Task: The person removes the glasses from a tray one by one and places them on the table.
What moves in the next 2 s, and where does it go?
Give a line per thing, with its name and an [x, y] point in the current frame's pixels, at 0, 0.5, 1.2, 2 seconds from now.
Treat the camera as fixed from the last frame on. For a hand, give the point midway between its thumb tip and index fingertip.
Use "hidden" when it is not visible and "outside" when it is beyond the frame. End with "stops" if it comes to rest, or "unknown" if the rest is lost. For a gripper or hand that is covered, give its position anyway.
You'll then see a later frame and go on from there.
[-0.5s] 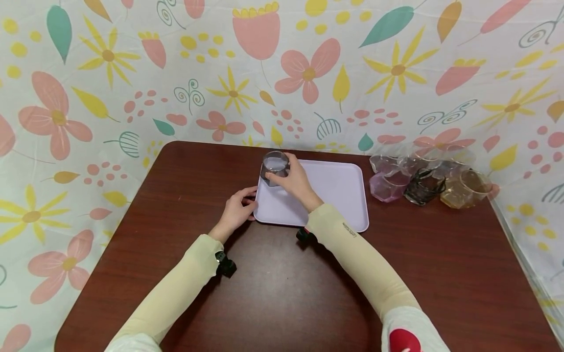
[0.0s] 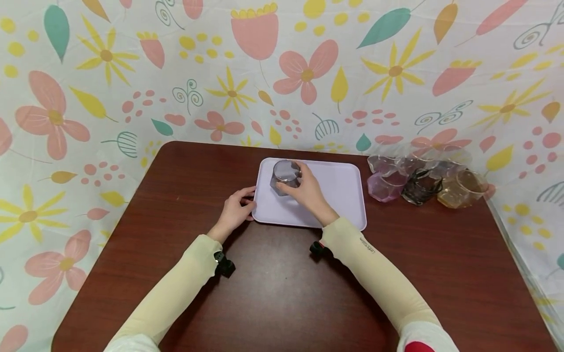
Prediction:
smoky gray faceted glass: [285, 177] [302, 189] [343, 202] [393, 215]
right hand: [294, 173] [312, 184] [354, 198] [405, 210]

